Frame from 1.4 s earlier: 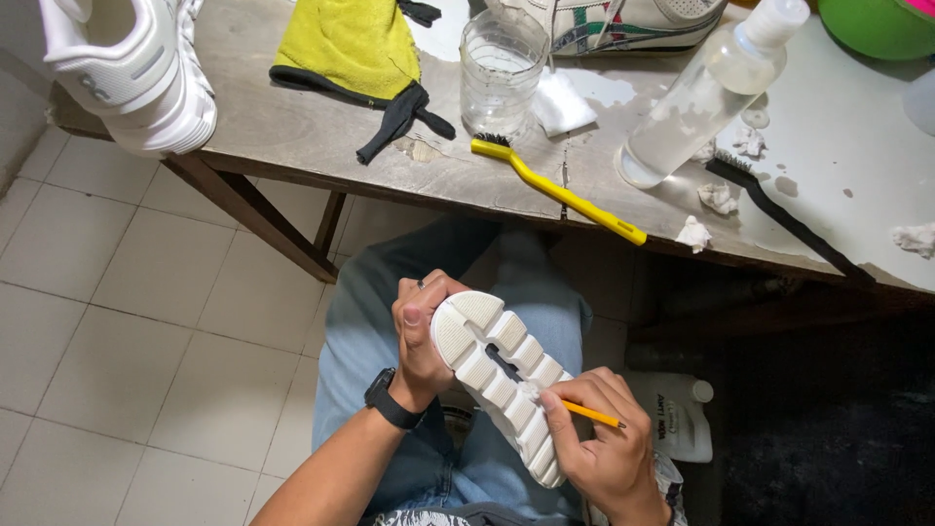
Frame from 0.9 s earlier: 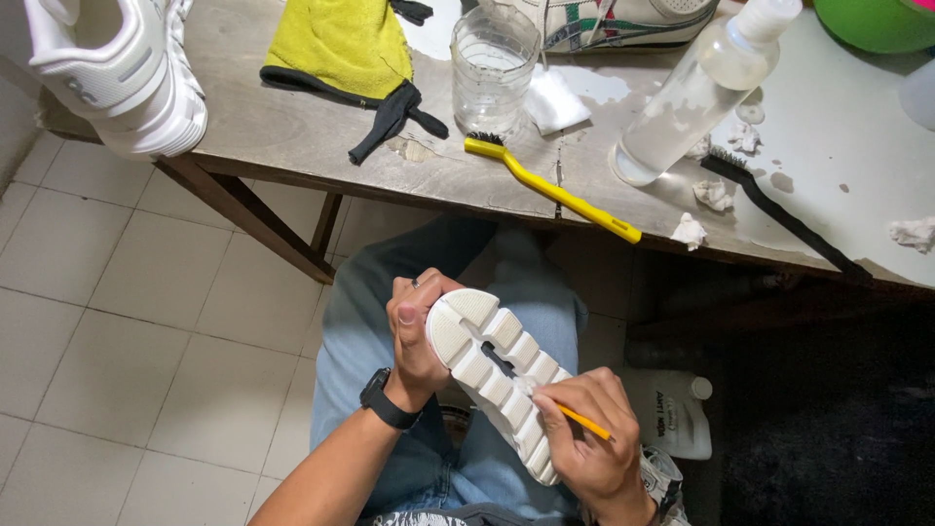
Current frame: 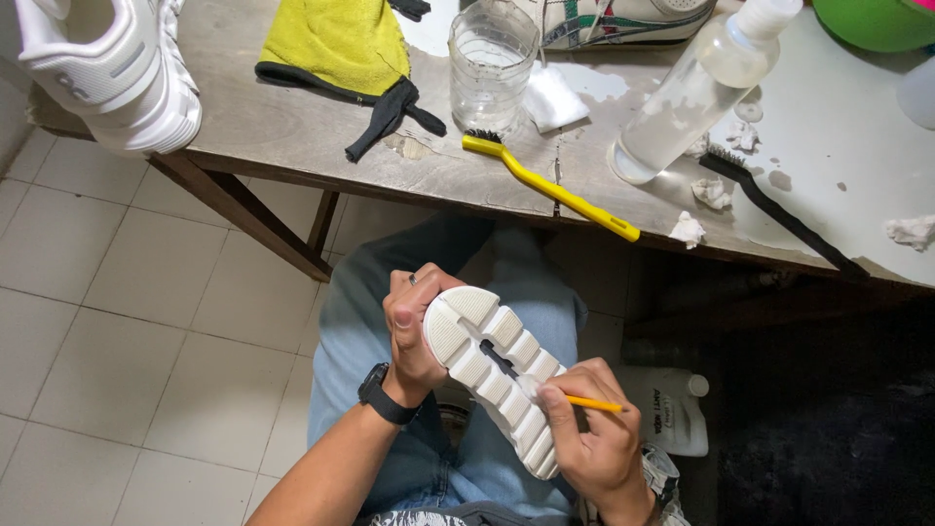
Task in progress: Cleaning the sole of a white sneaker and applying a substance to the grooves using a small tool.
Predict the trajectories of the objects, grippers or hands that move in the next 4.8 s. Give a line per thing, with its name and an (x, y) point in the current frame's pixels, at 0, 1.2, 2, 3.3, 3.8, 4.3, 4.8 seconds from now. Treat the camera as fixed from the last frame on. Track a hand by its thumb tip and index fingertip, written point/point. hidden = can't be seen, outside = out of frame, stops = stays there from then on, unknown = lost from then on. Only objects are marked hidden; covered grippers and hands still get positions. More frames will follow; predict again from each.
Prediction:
white sneaker with grooved sole: (497, 371) (504, 373) (499, 371) (497, 371) (492, 369) (491, 370) (479, 365)
short yellow pencil: (593, 403) (606, 434) (613, 468) (589, 445) (615, 483) (605, 472) (564, 416)
small white cotton wad: (527, 387) (538, 400) (550, 415) (524, 386) (554, 428) (546, 420) (504, 373)
left hand: (407, 313)/(471, 313) (403, 304)/(469, 311) (390, 301)/(460, 307) (388, 302)/(458, 310) (378, 295)/(454, 299) (377, 298)/(450, 302) (375, 305)/(453, 305)
right hand: (546, 389)/(542, 392) (555, 413)/(556, 406) (570, 431)/(563, 423) (539, 409)/(536, 399) (576, 445)/(565, 439) (565, 435)/(554, 430) (514, 388)/(509, 382)

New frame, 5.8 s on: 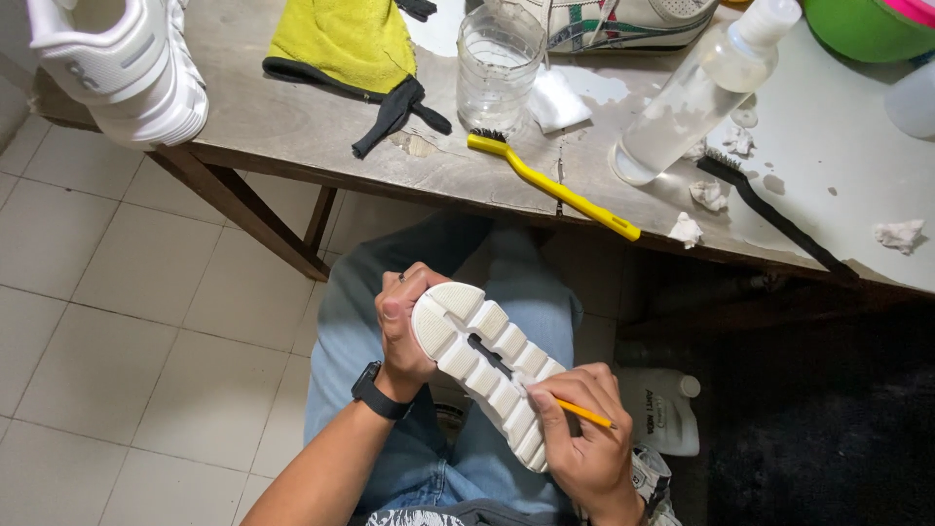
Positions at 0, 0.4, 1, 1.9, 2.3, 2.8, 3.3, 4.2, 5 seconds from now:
white sneaker with grooved sole: (489, 367) (494, 369) (506, 372) (511, 375) (522, 405) (520, 400) (516, 398) (518, 390) (519, 388)
short yellow pencil: (584, 413) (604, 429) (676, 424) (764, 182) stops
small white cotton wad: (522, 383) (538, 399) (606, 383) (862, 172) (613, 312) (524, 313) (508, 312) outside outside
left hand: (396, 301)/(459, 310) (403, 290)/(455, 298) (458, 293)/(476, 277) (461, 303)/(480, 282) (476, 322)/(495, 294) (501, 317)/(509, 294) (507, 321)/(501, 319) (452, 306)/(484, 267) (455, 307)/(483, 275)
right hand: (536, 393)/(535, 392) (562, 407)/(552, 405) (620, 386)/(610, 379) (837, 181)/(887, 133) (608, 336)/(625, 320) (524, 333)/(552, 298) (519, 323)/(530, 286) outside (689, 87)/outside

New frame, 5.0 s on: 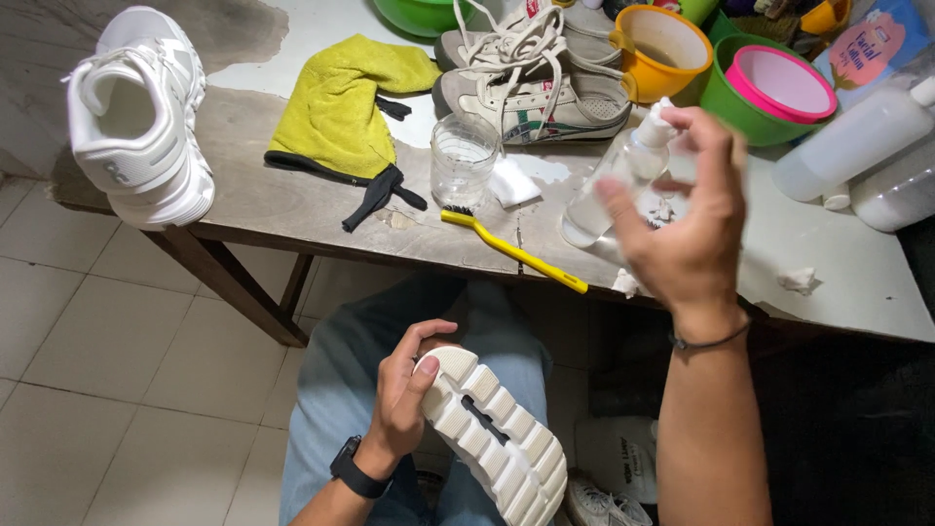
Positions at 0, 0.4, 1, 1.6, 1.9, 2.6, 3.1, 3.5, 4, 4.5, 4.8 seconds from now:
small white cotton wad: (663, 108) (663, 108) (662, 108) (489, 363) (490, 373) (485, 391) (496, 372) (498, 371) (501, 377) (495, 387) (507, 382)
clear plastic bottle with white cap: (617, 181) (677, 152) (621, 177) stops
left hand: (433, 359)/(456, 330) (413, 359)/(461, 353) (398, 370)/(462, 354) (410, 362)/(463, 362) (416, 366)/(466, 366) (412, 368)/(465, 368) (414, 373)/(467, 368) stops
right hand: (605, 177)/(665, 117) (735, 157)/(709, 150) (590, 190)/(662, 124) (488, 384)/(493, 372) (492, 384)/(496, 385) (486, 396)/(486, 394) (499, 379)/(498, 381) (499, 379)/(501, 379) (503, 382)/(502, 386) (492, 396)/(495, 393) (506, 383)/(509, 387)

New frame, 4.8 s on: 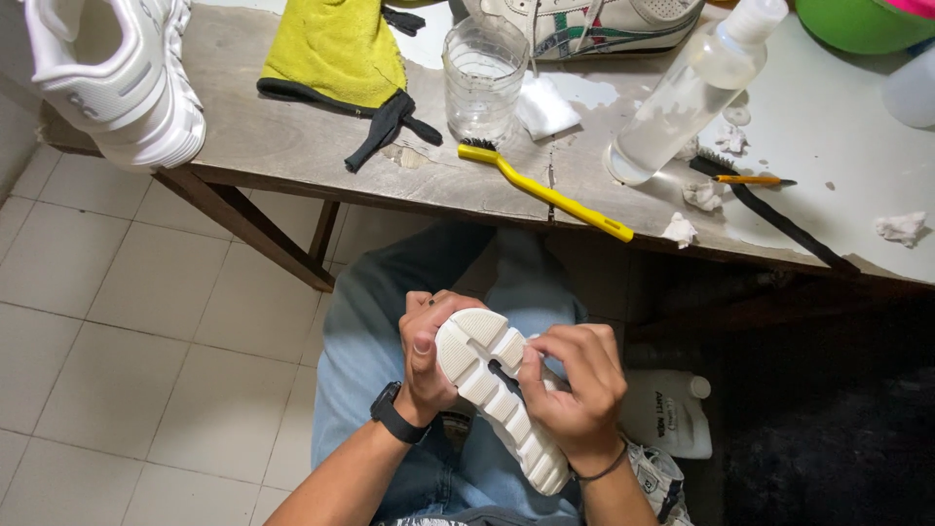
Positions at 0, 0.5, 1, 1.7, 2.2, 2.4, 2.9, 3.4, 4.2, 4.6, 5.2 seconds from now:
small white cotton wad: (532, 342) (548, 327) (517, 338) (506, 347) (503, 340) (525, 314) (523, 314) (497, 314) (488, 316) (484, 317) (475, 323)
left hand: (425, 337)/(491, 330) (426, 347)/(498, 333) (440, 348)/(507, 332) (438, 343)/(508, 330) (433, 347)/(507, 329) (432, 359)/(510, 329) (439, 370)/(511, 327) (452, 367)/(510, 330) (453, 368)/(502, 343) stops
right hand: (531, 343)/(534, 346) (549, 332)/(549, 335) (516, 338)/(525, 345) (504, 351)/(509, 357) (504, 354)/(504, 352) (520, 322)/(522, 327) (521, 322)/(521, 328) (497, 326)/(497, 327) (492, 327)/(489, 328) (489, 331)/(486, 328) (483, 336)/(480, 333)

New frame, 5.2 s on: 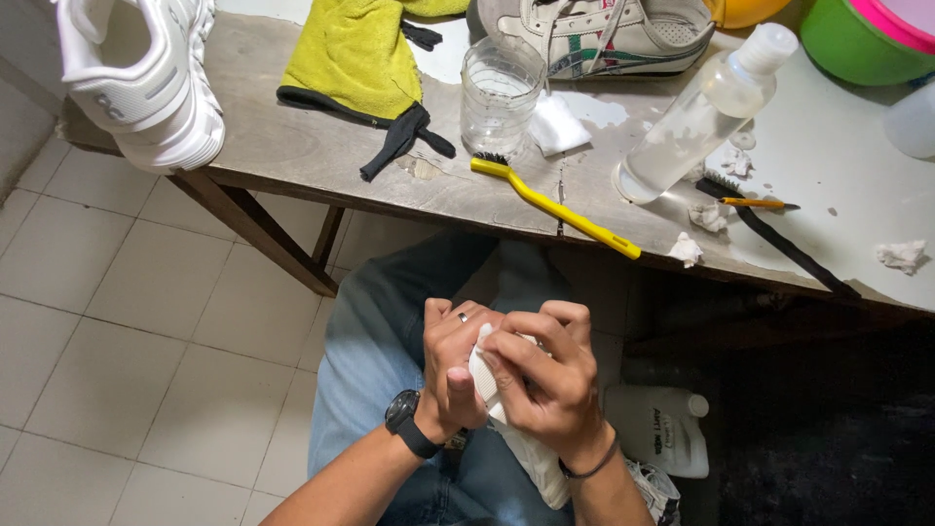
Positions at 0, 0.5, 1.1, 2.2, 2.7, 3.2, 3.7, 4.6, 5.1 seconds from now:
white sneaker with grooved sole: (494, 402) (486, 392) (491, 348) (495, 348) (493, 354) (500, 349) (499, 350) (495, 367) (495, 370)
small white cotton wad: (484, 335) (478, 342) (469, 368) (471, 371) (476, 370) (482, 368) (471, 376) (485, 374) (491, 387)
left hand: (464, 376)/(510, 354) (459, 384)/(506, 352) (491, 356)/(515, 336) (492, 341)/(513, 335) (422, 389)/(513, 330) (433, 365)/(514, 326) (429, 330)/(504, 333) (450, 294)/(507, 331) (451, 289)/(504, 328)
right hand: (491, 347)/(488, 345) (487, 344)/(484, 339) (475, 371)/(474, 374) (481, 377)/(476, 370) (487, 377)/(488, 373) (485, 376)/(484, 365) (477, 383)/(474, 371) (487, 388)/(488, 383) (493, 390)/(495, 391)

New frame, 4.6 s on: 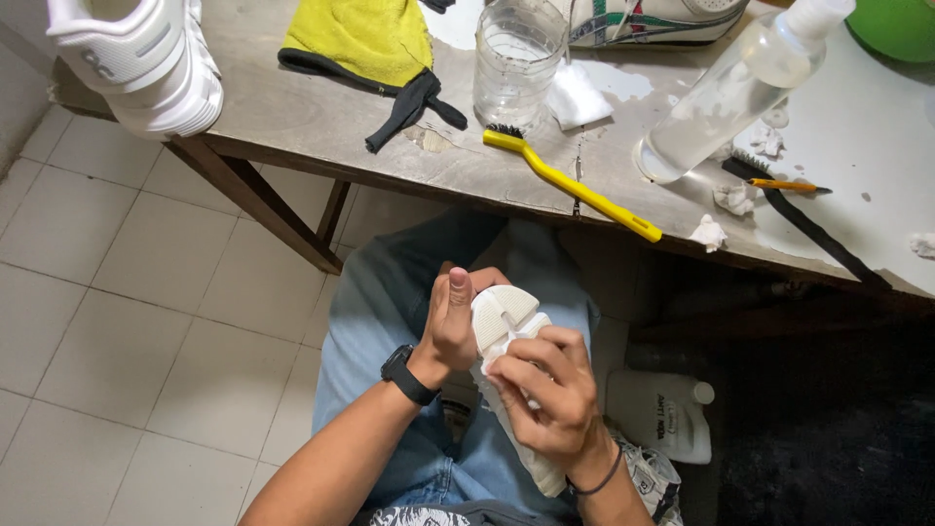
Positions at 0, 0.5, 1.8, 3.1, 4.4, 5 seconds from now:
white sneaker with grooved sole: (503, 351) (503, 354) (502, 358) (503, 360) (508, 349) (517, 381)
small white cotton wad: (492, 358) (499, 372) (511, 361) hidden (492, 367) (544, 368)
right hand: (494, 372)/(495, 367) (500, 375)/(502, 375) (510, 361)/(513, 365) (508, 371)/(512, 377) (496, 374)/(498, 367) (546, 370)/(549, 363)

